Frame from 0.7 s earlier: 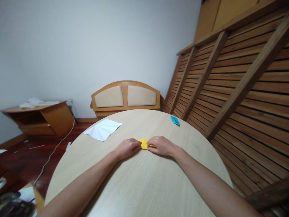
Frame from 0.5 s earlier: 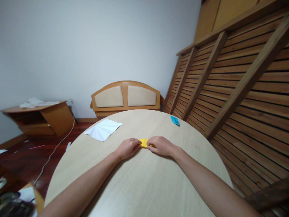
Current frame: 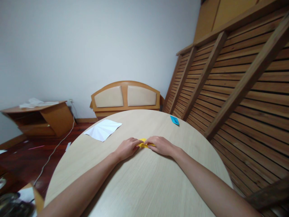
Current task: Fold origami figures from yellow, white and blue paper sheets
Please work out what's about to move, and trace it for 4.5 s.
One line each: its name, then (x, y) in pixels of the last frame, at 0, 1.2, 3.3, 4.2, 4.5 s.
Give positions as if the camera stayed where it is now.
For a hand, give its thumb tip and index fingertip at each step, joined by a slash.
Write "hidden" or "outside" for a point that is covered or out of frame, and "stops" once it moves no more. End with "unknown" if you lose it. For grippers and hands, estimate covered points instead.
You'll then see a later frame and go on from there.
left hand: (139, 147)/(143, 144) (142, 154)/(146, 152) (143, 149)/(144, 141) (140, 146)/(143, 146) (140, 146)/(143, 146)
right hand: (148, 146)/(144, 146) (147, 145)/(145, 143) (152, 146)/(154, 147) (146, 146)/(145, 145) (146, 146)/(142, 144)

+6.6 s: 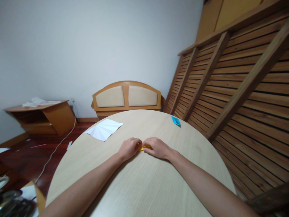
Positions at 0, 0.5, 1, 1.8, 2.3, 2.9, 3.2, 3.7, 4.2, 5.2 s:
yellow folded origami paper: (143, 147) (142, 144) (141, 135) (142, 137) (142, 135) (142, 136) (143, 140) (145, 145) (145, 149) (145, 154)
left hand: (140, 145)/(142, 146) (141, 143)/(142, 143) (133, 132)/(137, 131) (144, 138)/(143, 136) (144, 137)/(142, 138) (143, 136)/(140, 137) (143, 136)/(140, 138) (146, 140)/(144, 143) (148, 146)/(146, 147) (150, 151)/(147, 154)
right hand: (144, 149)/(143, 148) (146, 146)/(143, 147) (148, 136)/(147, 136) (144, 137)/(144, 137) (145, 138)/(142, 138) (143, 138)/(141, 138) (144, 137)/(144, 131) (143, 142)/(146, 141) (143, 145)/(143, 144) (145, 139)/(145, 142)

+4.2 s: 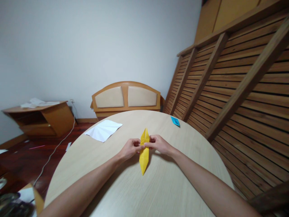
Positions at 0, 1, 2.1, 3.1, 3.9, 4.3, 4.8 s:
yellow folded origami paper: (144, 149) (145, 155) (144, 152) (142, 144) (139, 140) (141, 139) (136, 135)
left hand: (148, 146)/(146, 147) (150, 151)/(146, 154) (148, 149)/(145, 151) (144, 140)/(142, 141) (140, 136)/(138, 137) (141, 135)/(139, 137) (136, 133)/(135, 135)
right hand: (143, 145)/(143, 145) (145, 140)/(145, 142) (150, 130)/(150, 130) (139, 147)/(140, 141) (141, 151)/(141, 143) (138, 150)/(139, 148) (144, 155)/(146, 156)

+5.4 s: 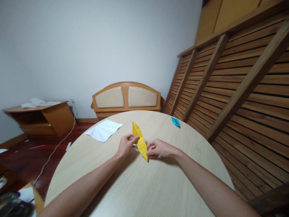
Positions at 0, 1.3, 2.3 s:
yellow folded origami paper: (140, 141) (147, 145) (145, 144)
left hand: (141, 136)/(139, 139) (142, 145)/(145, 143) (143, 141)/(142, 144)
right hand: (145, 154)/(147, 153) (148, 141)/(145, 139) (147, 143)/(146, 143)

